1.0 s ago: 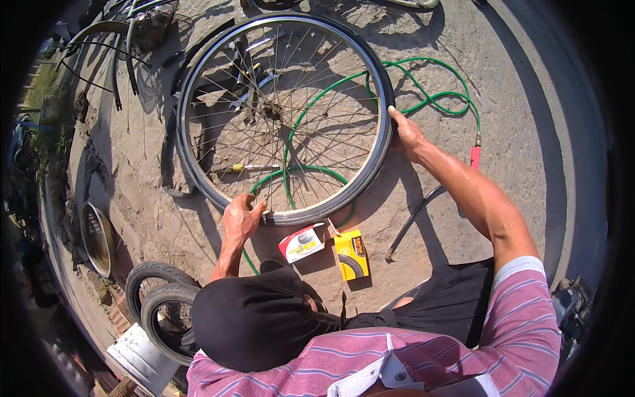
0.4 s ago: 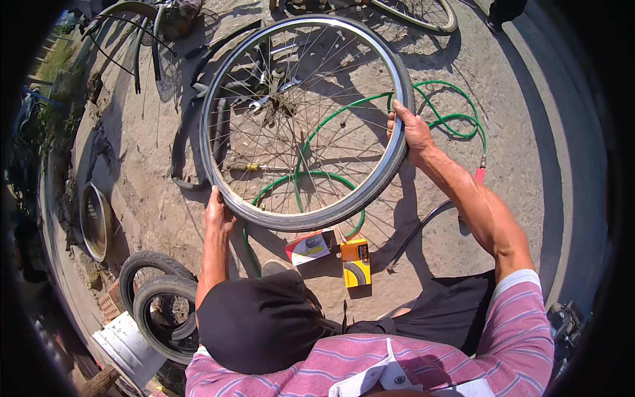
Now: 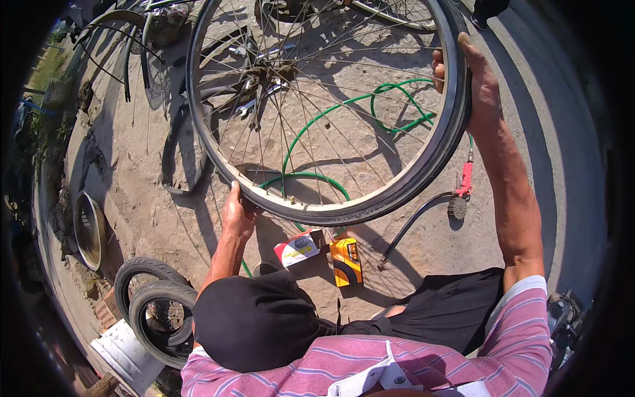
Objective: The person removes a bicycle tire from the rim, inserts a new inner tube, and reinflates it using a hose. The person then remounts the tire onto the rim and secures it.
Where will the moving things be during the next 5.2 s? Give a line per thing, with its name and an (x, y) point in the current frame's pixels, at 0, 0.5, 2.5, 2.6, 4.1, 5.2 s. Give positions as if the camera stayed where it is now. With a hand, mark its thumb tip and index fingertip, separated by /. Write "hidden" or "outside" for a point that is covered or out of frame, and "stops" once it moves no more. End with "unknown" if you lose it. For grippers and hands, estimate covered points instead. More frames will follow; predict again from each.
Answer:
bicycle wheel with black tire: (317, 89) hidden (482, 145) (483, 144) (477, 103) (490, 133)
left hand: (233, 181)/(249, 183) (348, 174)/(351, 187) (412, 200)/(414, 195) (416, 201)/(416, 197) (423, 204)/(426, 203) (425, 205)/(424, 204)

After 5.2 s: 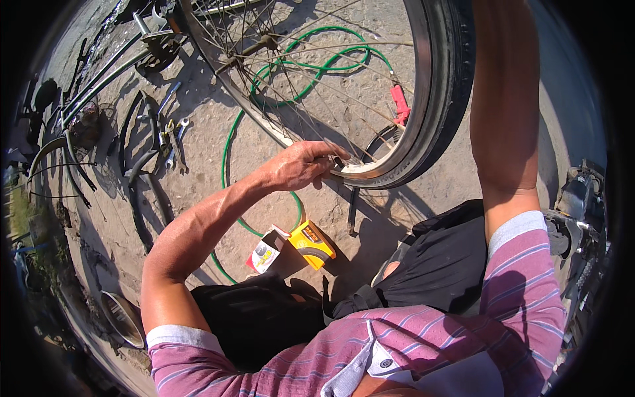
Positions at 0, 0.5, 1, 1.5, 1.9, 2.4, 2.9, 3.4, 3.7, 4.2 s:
bicycle wheel with black tire: (322, 60) (321, 53) (316, 51) (315, 49) (313, 51) (310, 51) (308, 50) (301, 54) (267, 52) (209, 79)
left hand: (339, 163)/(343, 160) (332, 162)/(338, 155) (339, 165)/(338, 162) (219, 77)/(213, 78) (222, 69)/(222, 69) (221, 65)/(224, 70) (225, 72)/(213, 59) (220, 80)/(221, 102) (238, 136)/(237, 126) (232, 378)/(237, 377)

